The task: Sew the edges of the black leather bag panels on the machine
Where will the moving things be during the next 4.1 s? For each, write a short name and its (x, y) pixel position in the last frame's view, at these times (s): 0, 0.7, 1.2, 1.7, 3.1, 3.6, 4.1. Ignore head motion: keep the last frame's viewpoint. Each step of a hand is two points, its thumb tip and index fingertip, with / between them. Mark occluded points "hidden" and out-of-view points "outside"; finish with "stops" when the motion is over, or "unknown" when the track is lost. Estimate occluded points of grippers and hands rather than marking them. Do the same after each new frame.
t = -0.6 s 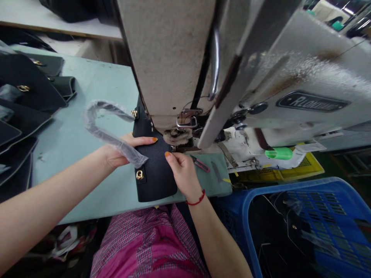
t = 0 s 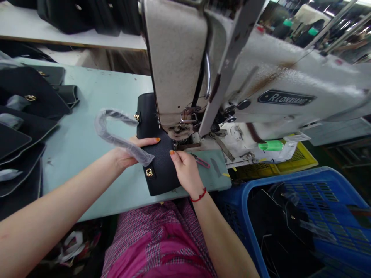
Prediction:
black leather bag panel with wrapped handle: (157, 147) (157, 152) stops
right hand: (171, 151)/(174, 166) (182, 146)/(188, 158) (183, 147)/(187, 158) (182, 145)/(182, 154) (176, 163)/(167, 164) (176, 170)/(168, 169) (178, 164)/(175, 177)

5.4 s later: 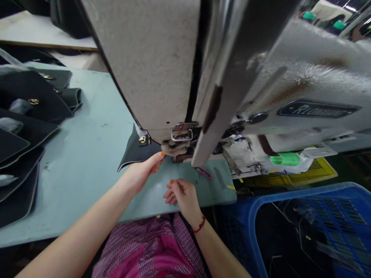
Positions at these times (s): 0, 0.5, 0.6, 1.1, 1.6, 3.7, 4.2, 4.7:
black leather bag panel with wrapped handle: (142, 145) (133, 152) (133, 156) (133, 173) (137, 173) (111, 174) (114, 163) (110, 163)
left hand: (165, 154)/(156, 165) (162, 154)/(166, 160) unknown
right hand: (172, 180)/(167, 189) (171, 184)/(167, 192) (170, 184)/(169, 194) (184, 166)/(179, 170) (165, 166)/(171, 183) (173, 166)/(172, 187) (171, 154)/(166, 172) (171, 154)/(163, 166)

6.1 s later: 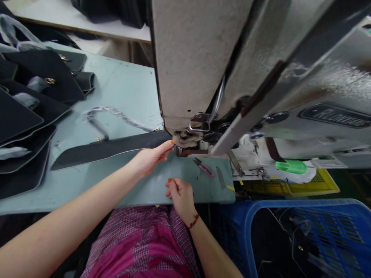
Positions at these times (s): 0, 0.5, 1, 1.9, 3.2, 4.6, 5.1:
black leather bag panel with wrapped handle: (113, 148) (121, 167) (133, 187) (132, 202) (173, 206) (179, 192) (170, 193)
left hand: (174, 145)/(168, 153) (173, 145)/(173, 155) (175, 156)/(181, 165) (177, 146)/(184, 139) (178, 148)/(182, 137) (163, 189)/(159, 152) unknown
right hand: (171, 179)/(165, 189) (172, 180)/(167, 192) (177, 178)/(172, 184) (172, 150)/(170, 166) (176, 154)/(182, 167) unknown

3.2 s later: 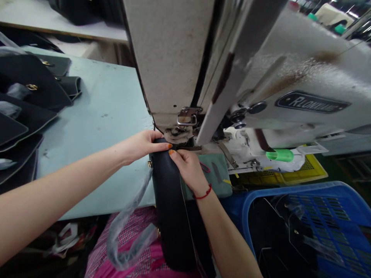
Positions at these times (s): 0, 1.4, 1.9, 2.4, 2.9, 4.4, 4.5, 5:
black leather bag panel with wrapped handle: (172, 205) (177, 191) (168, 192) (158, 194) (158, 112) stops
black leather bag panel with wrapped handle: (8, 130) (8, 130) (8, 130) (8, 130) outside (59, 261) (60, 256) hidden
left hand: (172, 146)/(176, 135) (160, 187)/(153, 151) unknown

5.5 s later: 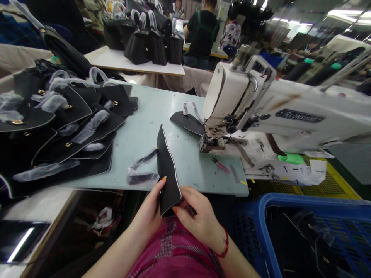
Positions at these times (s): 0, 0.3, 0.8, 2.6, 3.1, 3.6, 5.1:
black leather bag panel with wrapped handle: (168, 171) (170, 170) (168, 176) (183, 272) (191, 252) (157, 226) (168, 209)
left hand: (167, 181)/(173, 180) (170, 182)/(175, 179) (167, 185)/(175, 183) outside unknown
right hand: (176, 206)/(167, 194) (176, 216)/(172, 191) (178, 215)/(168, 196) outside (236, 218)/(228, 231) (191, 192)/(183, 190) (183, 202)/(173, 200)

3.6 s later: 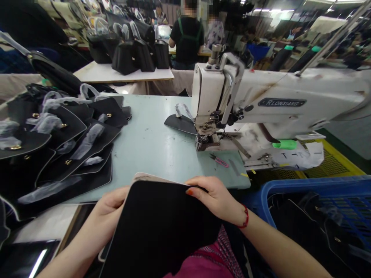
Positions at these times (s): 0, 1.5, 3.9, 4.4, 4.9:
black leather bag panel with wrapped handle: (162, 228) (171, 208) (130, 174) (166, 188) (176, 140)
right hand: (188, 189)/(181, 189) (182, 200)/(173, 200) (181, 186)/(171, 184) (183, 208)/(180, 216) (193, 159)/(191, 167)

